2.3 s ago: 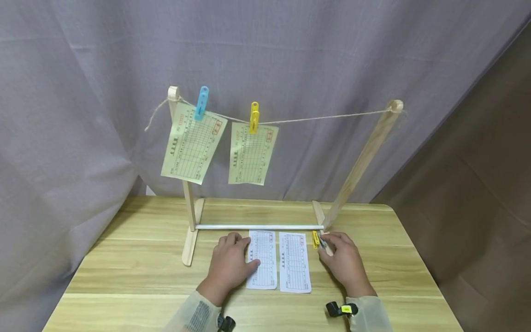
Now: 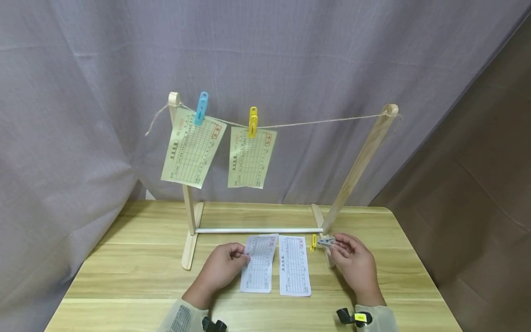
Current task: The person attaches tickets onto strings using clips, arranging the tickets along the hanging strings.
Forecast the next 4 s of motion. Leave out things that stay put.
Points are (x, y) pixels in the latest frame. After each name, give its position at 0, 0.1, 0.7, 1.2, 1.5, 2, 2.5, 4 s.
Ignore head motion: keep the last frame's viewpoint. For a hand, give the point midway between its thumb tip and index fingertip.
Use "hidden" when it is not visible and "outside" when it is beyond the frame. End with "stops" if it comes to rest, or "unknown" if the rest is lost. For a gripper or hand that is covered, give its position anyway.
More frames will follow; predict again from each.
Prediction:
white paper ticket: (259, 263) (260, 262) (265, 247) (270, 231) (269, 218) (273, 209) (279, 194) (294, 165)
gray clothespin: (326, 243) (326, 240) (325, 230) (323, 222) (323, 211) (318, 198) (317, 176) (318, 116)
left hand: (258, 255) (260, 255) (264, 243) (268, 228) (267, 218) (271, 207) (274, 193) (291, 164)
right hand: (340, 240) (340, 239) (339, 229) (339, 222) (339, 211) (335, 198) (335, 175) (335, 109)

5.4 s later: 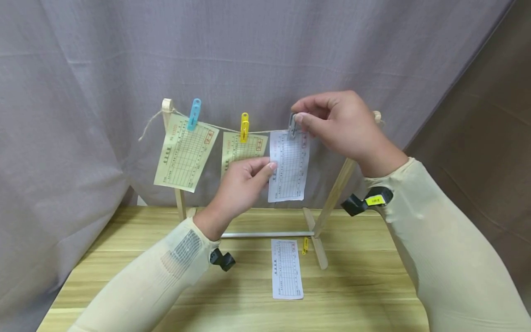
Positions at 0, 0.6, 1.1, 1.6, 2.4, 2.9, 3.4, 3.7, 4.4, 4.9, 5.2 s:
left hand: (287, 165) (285, 167) (283, 171) (282, 175) (266, 203) (266, 214) (270, 223) (271, 226) (280, 240) (283, 247) (284, 252)
right hand: (304, 116) (300, 122) (298, 124) (306, 127) (323, 170) (322, 201) (314, 220) (309, 229) (306, 244) (307, 247) (307, 248)

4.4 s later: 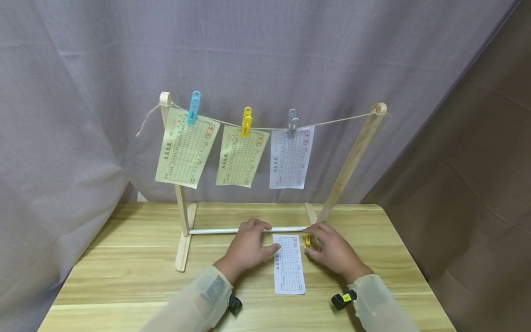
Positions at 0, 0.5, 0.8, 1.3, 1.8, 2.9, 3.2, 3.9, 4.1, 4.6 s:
white paper ticket: (289, 265) (289, 264) (289, 264) (280, 263) (275, 263) (276, 264) (277, 263) (276, 259) (275, 257) (274, 249)
yellow clothespin: (308, 241) (309, 243) (311, 243) (309, 240) (310, 240) (310, 237) (309, 234) (307, 233) (307, 232) (307, 227)
left hand: (285, 236) (288, 243) (289, 248) (285, 248) (280, 249) (275, 257) (273, 257) (274, 253) (273, 252) (273, 247)
right hand: (312, 240) (313, 243) (312, 244) (314, 242) (319, 239) (319, 235) (321, 232) (320, 231) (320, 229) (320, 224)

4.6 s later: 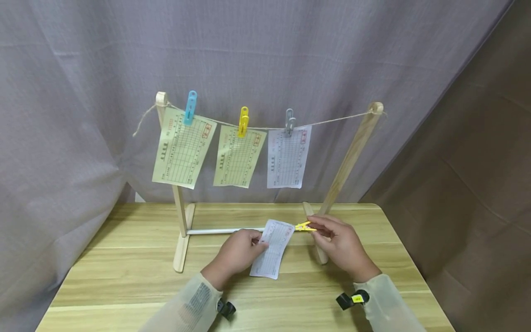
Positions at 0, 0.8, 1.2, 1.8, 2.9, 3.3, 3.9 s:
white paper ticket: (272, 249) (277, 236) (284, 225) (293, 209) (317, 172) (328, 165) (333, 160)
yellow clothespin: (304, 227) (311, 218) (314, 211) (324, 196) (362, 136) (357, 118) (352, 107)
left hand: (271, 247) (276, 235) (283, 221) (291, 203) (312, 167) (324, 158) (328, 155)
right hand: (318, 224) (326, 218) (330, 211) (341, 196) (379, 132) (375, 111) (370, 99)

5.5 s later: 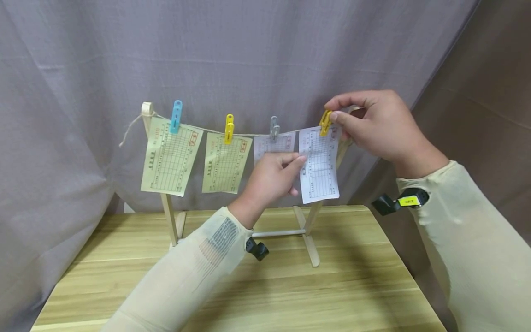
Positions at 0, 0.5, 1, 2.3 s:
left hand: (315, 158) (314, 161) (313, 163) (305, 168)
right hand: (337, 114) (333, 118) (329, 120) (340, 140)

